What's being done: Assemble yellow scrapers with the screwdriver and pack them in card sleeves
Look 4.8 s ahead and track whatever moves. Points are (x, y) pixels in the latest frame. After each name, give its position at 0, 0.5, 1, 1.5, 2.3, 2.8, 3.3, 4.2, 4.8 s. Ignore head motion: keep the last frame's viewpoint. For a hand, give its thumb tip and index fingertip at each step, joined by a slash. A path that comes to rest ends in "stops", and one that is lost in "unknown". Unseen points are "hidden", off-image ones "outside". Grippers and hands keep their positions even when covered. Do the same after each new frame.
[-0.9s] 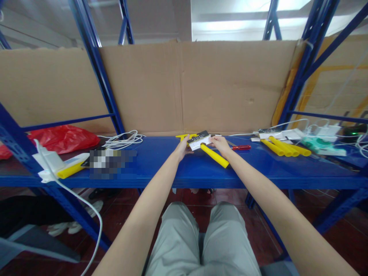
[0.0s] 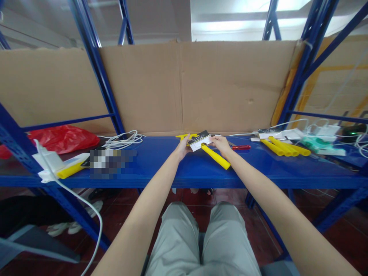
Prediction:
assembled yellow scraper: (213, 154) (213, 152) (206, 152) (204, 153) (207, 150) (245, 135) (250, 138) (258, 143) (258, 142)
black and white card sleeve: (200, 140) (204, 138) (199, 138) (194, 141) (199, 137) (252, 122) (252, 127) (253, 134) (253, 134)
left hand: (188, 133)/(194, 137) (198, 141)/(198, 139) (191, 142)/(184, 136) (189, 142)/(183, 138) (190, 139)/(184, 136) (191, 141)/(185, 137) (192, 142)/(188, 138) (193, 143)/(189, 138) (189, 146)/(190, 142)
right hand: (208, 137)/(208, 140) (211, 135)/(210, 138) (209, 138)/(212, 139) (200, 153)/(197, 144) (203, 150)/(198, 138) (240, 130)/(245, 125) unknown

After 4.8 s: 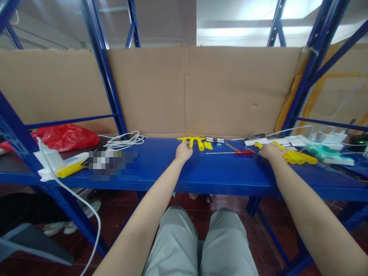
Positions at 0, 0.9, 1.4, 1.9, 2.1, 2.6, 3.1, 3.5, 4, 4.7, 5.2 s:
yellow scraper handle: (183, 141) (183, 141) (183, 141) (183, 141) (183, 141) (181, 144) (180, 147) (178, 148) (176, 151) (176, 151) (177, 137)
left hand: (190, 149)/(192, 145) (189, 152)/(189, 147) (189, 154)/(188, 147) (186, 153)/(185, 147) (185, 151)/(183, 145) (183, 148)/(182, 139) (184, 150)/(183, 146) (184, 151)/(183, 146) (183, 152)/(182, 149) (181, 149)/(181, 147) (178, 140)/(179, 132)

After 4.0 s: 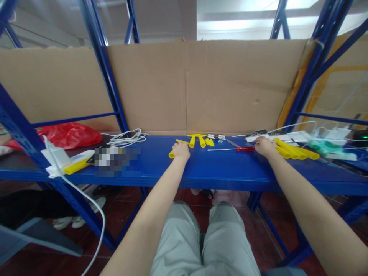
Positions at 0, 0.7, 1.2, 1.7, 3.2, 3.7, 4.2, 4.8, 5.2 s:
yellow scraper handle: (178, 148) (178, 148) (178, 134) (191, 148) (193, 154) (193, 154) (194, 154) (195, 151) (194, 150)
metal scraper blade: (233, 143) (233, 143) (233, 143) (233, 143) (233, 143) (233, 144) (226, 144) (216, 144) (215, 149)
left hand: (184, 149)/(184, 146) (183, 147)/(182, 144) (180, 138)/(180, 130) (198, 148)/(202, 142) (201, 154)/(204, 151) (201, 154)/(203, 151) (200, 154)/(203, 151) (201, 151)/(203, 145) (200, 150)/(203, 144)
right hand: (256, 144)/(252, 142) (256, 144)/(252, 142) (256, 143)/(251, 142) (253, 143)/(248, 142) (237, 146)/(238, 148) (230, 142)/(238, 142) unknown

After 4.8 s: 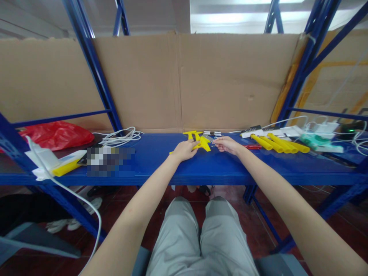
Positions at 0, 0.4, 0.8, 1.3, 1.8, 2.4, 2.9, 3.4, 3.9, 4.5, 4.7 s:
metal scraper blade: (212, 140) (211, 146) (211, 136) (203, 141) (208, 142) (205, 140) (207, 143) (207, 144) (209, 147) stops
left hand: (197, 148)/(199, 142) (196, 147)/(199, 141) (195, 148)/(198, 142) (195, 147)/(198, 141) (194, 147)/(197, 140) (195, 147)/(200, 139) (194, 149)/(204, 144) (196, 149)/(205, 144) (196, 150)/(208, 145) stops
right hand: (210, 143)/(214, 143) (209, 145)/(211, 146) (209, 141)/(211, 140) (205, 147)/(208, 147) (206, 147)/(208, 148) (205, 148)/(208, 149) (205, 148)/(208, 149) (205, 147)/(208, 148) (207, 142)/(210, 144) stops

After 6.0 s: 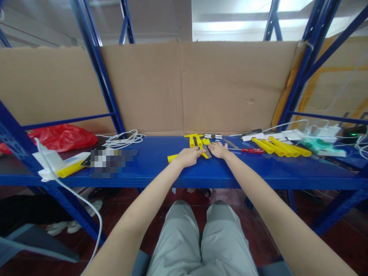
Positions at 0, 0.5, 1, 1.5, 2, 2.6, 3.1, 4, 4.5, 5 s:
yellow clamp plate: (206, 142) (206, 142) (206, 142) (206, 142) (206, 142) (212, 139) (217, 138) (209, 147) (208, 151) (207, 153)
right hand: (208, 145)/(206, 144) (206, 145)/(205, 144) (208, 147)/(208, 146) (208, 147)/(208, 147) (210, 147)/(210, 148) (218, 138)/(216, 136) (219, 135)/(222, 131) (210, 144)/(211, 138) (207, 145)/(208, 140) (206, 147)/(205, 142)

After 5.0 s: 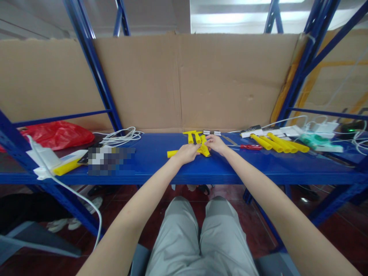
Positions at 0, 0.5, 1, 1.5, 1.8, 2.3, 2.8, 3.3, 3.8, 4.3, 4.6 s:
right hand: (205, 144)/(204, 139) (205, 145)/(204, 141) (208, 140)/(208, 139) (205, 143)/(203, 140) (204, 143)/(202, 141) (211, 139)/(207, 135) (221, 141)/(218, 137) (217, 141)/(215, 137) (218, 140)/(216, 136) (220, 141)/(217, 137) (219, 138)/(216, 134)

